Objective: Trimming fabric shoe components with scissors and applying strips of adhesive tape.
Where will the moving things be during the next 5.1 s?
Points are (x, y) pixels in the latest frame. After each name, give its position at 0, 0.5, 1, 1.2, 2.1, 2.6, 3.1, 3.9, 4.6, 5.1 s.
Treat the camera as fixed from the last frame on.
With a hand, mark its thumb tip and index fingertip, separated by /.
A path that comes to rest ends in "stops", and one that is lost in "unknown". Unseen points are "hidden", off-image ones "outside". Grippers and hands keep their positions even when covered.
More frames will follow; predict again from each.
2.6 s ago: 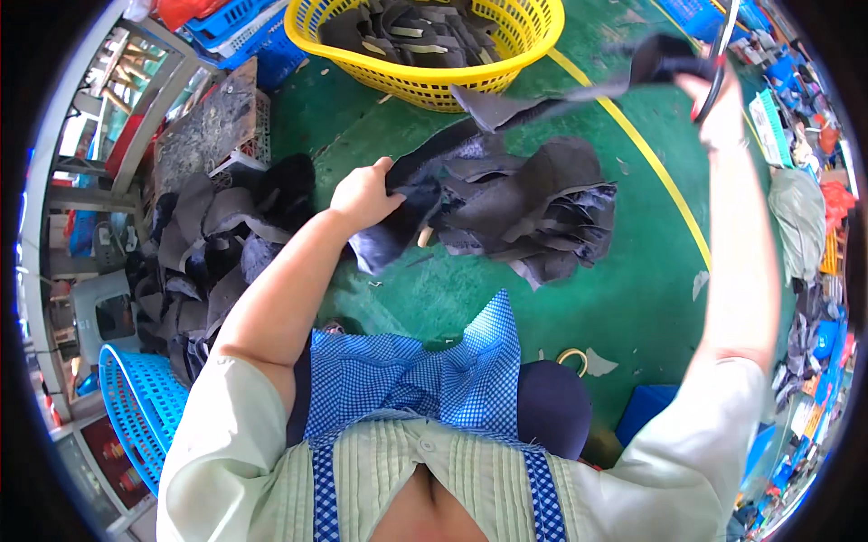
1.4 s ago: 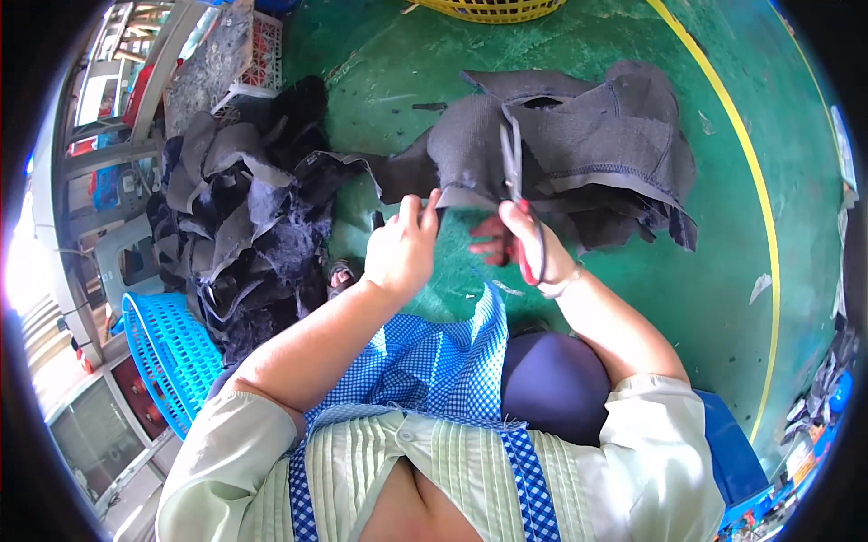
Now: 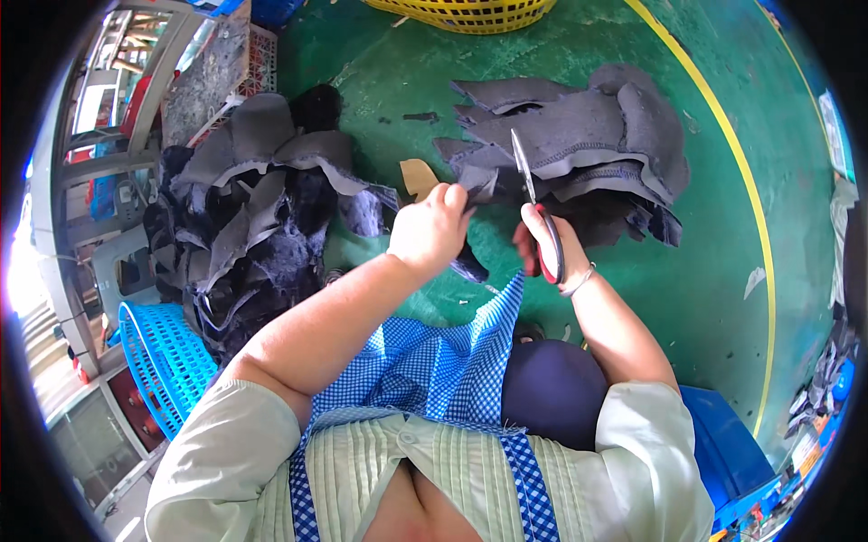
red-handled scissors: (536, 210) (778, 178) (636, 245) (564, 242) (702, 123) (734, 201) (593, 246) (717, 119) (571, 231) (554, 142)
gray fabric shoe upper: (468, 203) (617, 77) (595, 129) (595, 129) hidden hidden hidden hidden hidden hidden
gray fabric shoe upper: hidden (408, 209) (476, 209) (482, 208) (588, 88) (627, 131) (617, 133) hidden hidden hidden
gray fabric shoe upper: hidden hidden hidden hidden (460, 196) (440, 233) (483, 179) (582, 76) (623, 132) (623, 132)
gray fabric shoe upper: hidden hidden hidden hidden hidden hidden hidden (410, 223) (473, 213) (434, 184)
left hand: (472, 219)/(457, 207) (411, 205)/(398, 169) (497, 208)/(483, 183) (491, 216)/(478, 189) (418, 212)/(425, 153) (491, 207)/(483, 188) (473, 225)/(470, 208) (449, 211)/(454, 170) (518, 202)/(507, 175) (474, 89)/(485, 93)
right hand: (524, 204)/(516, 245) (717, 122)/(726, 115) (627, 247)/(608, 272) (555, 241)/(547, 268) (610, 133)/(622, 102) (715, 183)/(719, 192) (586, 240)/(577, 268) (673, 91)/(674, 92) (562, 226)/(561, 258) (474, 188)/(495, 154)

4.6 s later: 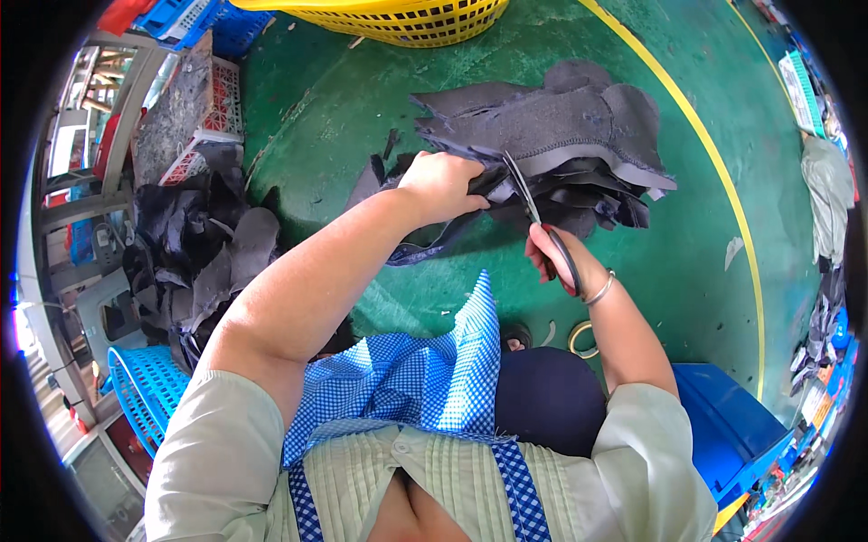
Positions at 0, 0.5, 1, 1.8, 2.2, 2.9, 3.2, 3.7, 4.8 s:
red-handled scissors: (538, 228) (509, 143) (634, 57) (565, 248) (526, 195) (646, 84) (688, 124) (619, 217) (675, 125)
gray fabric shoe upper: (441, 224) (398, 198) (512, 50) (599, 144) (599, 144) hidden hidden hidden hidden
gray fabric shoe upper: hidden hidden (375, 224) (454, 205) (433, 176) (457, 75) (589, 90) (555, 140) hidden
gray fabric shoe upper: hidden hidden hidden hidden hidden (377, 229) (442, 244) (443, 251) (539, 68)
left hand: (483, 207)/(470, 182) (424, 103)/(437, 105) (337, 208)/(380, 187) (432, 226)/(410, 203) (412, 220)/(380, 201) (376, 233)/(370, 170) (418, 228)/(410, 221) (429, 225)/(414, 223) (365, 220)/(337, 178)
right hand: (529, 224)/(533, 255) (437, 197)/(454, 163) (563, 54)/(553, 26) (557, 250)/(557, 274) (517, 190)/(519, 234) (588, 39)/(581, 28) (648, 105)/(656, 107) (616, 230)/(591, 259) (635, 88)/(647, 54)

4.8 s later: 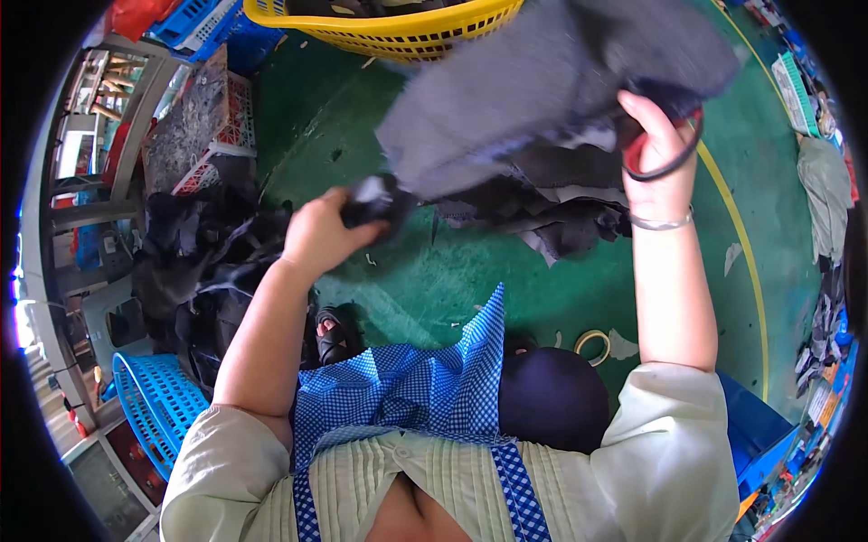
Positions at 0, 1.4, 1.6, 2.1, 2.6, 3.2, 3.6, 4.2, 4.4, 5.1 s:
red-handled scissors: (667, 135) (558, 93) (742, 125) (576, 254) (520, 220) (436, 147) (660, 97) (583, 262) (565, 244) (422, 214)
gray fabric shoe upper: hidden (454, 122) (614, 105) (577, 144) (577, 144) (577, 144) hidden hidden hidden hidden
gray fabric shoe upper: hidden hidden (446, 125) (459, 145) (468, 148) (386, 146) (551, 59) (589, 140) stops
gray fabric shoe upper: hidden hidden hidden hidden hidden hidden (354, 191) (457, 237) (452, 242) (384, 184)
left hand: (381, 230)/(354, 190) (399, 252)/(357, 190) (352, 204)/(349, 194) (434, 217)/(421, 190) (432, 216)/(426, 205) (412, 211)/(409, 200) (384, 213)/(365, 153) (431, 233)/(427, 212) (423, 246)/(418, 224) (366, 324)/(357, 281)
right hand: (629, 103)/(640, 71) (518, 113)/(520, 106) (709, 105)/(715, 111) (574, 249)/(558, 283) (507, 224)/(501, 249) (391, 198)/(422, 171) (596, 86)/(606, 61) (584, 259)/(572, 286) (553, 246)/(567, 273) (389, 265)/(408, 250)

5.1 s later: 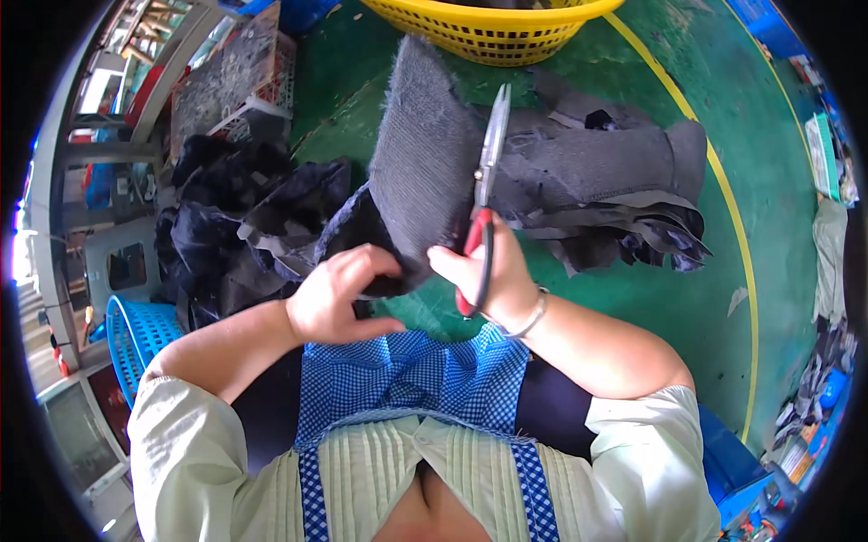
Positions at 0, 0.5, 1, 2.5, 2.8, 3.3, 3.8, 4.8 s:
red-handled scissors: (484, 206) (559, 262) (599, 337) (622, 313) stops
roll of masking tape: (594, 361) (594, 361) (594, 361) (594, 361) (594, 361) (602, 346) (624, 275) (566, 219)
gray fabric shoe upper: (420, 169) (488, 205) (587, 154) (587, 154) (525, 211) (488, 210) stops
left hand: (396, 306)/(394, 261) (436, 331)/(453, 286) (297, 164)/(289, 125) (532, 320)/(536, 295) (473, 237)/(501, 182) (504, 267)/(536, 238) (600, 302)/(575, 294) (512, 224)/(522, 243)
right hand: (433, 250)/(453, 238) (504, 310)/(506, 272) (591, 350)/(607, 341) (588, 155)/(607, 122) (628, 349)/(631, 358) (606, 346)/(603, 340) (635, 283)/(626, 275) (592, 270)/(568, 241)

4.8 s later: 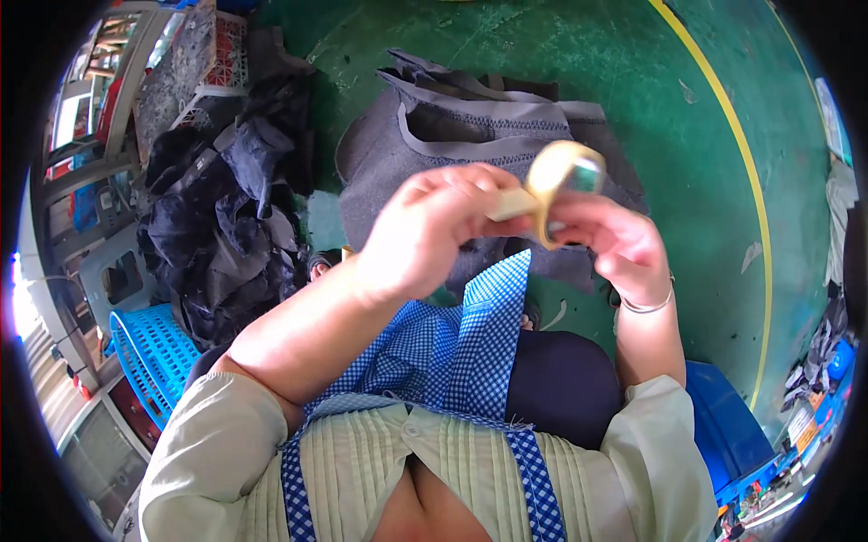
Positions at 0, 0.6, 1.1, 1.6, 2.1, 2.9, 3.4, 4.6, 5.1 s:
roll of masking tape: (564, 192) (604, 166) (615, 218) (639, 214) (594, 160) (686, 183) (593, 224) (561, 149) (554, 164)
gray fabric shoe upper: hidden hidden hidden hidden hidden hidden (486, 146) (454, 197) (454, 197)
gray fabric shoe upper: (454, 156) (454, 156) (454, 156) (454, 156) (460, 187) (530, 61) (523, 70) stops
left hand: (489, 195)/(505, 219) (465, 175)/(518, 215) (545, 240)/(537, 251) (488, 194)/(466, 196) (495, 232)/(509, 176) (386, 80)/(423, 43) (413, 176)/(445, 136) (429, 163)/(413, 164) (446, 160)/(428, 160)
right hand: (602, 252)/(570, 209) (669, 180)/(639, 206) (648, 205)/(628, 154) (576, 184)/(598, 193) (542, 166)/(558, 166) (645, 109)/(646, 105) (560, 191)/(559, 184) (610, 84)/(551, 62) (511, 157)/(528, 157)

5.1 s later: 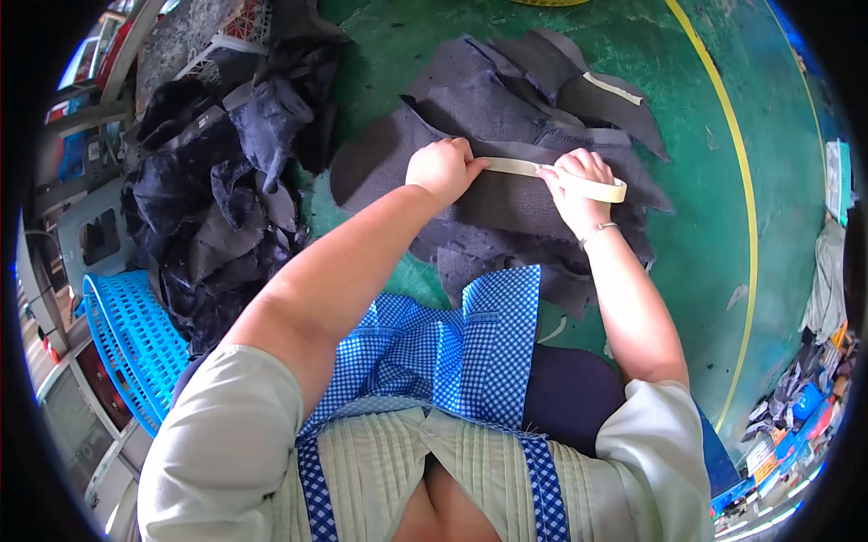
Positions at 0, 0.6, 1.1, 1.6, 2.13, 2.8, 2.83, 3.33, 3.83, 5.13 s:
roll of masking tape: (593, 187) (596, 150) (695, 234) (639, 216) (626, 249) (671, 230) (659, 239) (604, 197) (603, 234) (617, 258)
gray fabric shoe upper: hidden hidden hidden (521, 138) (516, 210) (516, 210) (516, 210) (475, 197) (495, 220) (594, 84)
gray fabric shoe upper: (488, 187) (478, 188) (630, 95) (596, 69) (596, 69) (596, 69) (596, 69) (596, 69) (596, 69) hidden
left hand: (480, 160)/(461, 157) (463, 211)/(510, 176) (503, 69)/(558, 44) (502, 171)/(529, 148) (559, 231)/(539, 235) (509, 177)/(494, 178) (501, 179)/(487, 179) (487, 240)/(521, 196) (491, 206)/(516, 186) (577, 251)/(555, 254)
right hand: (547, 170)/(564, 173) (561, 189)/(575, 179) (656, 153)/(660, 149) (603, 196)/(613, 188) (543, 273)/(613, 159) (631, 179)/(634, 159) (612, 192)/(620, 183) (554, 195)/(571, 198) (559, 207)/(572, 184) (539, 296)/(597, 168)

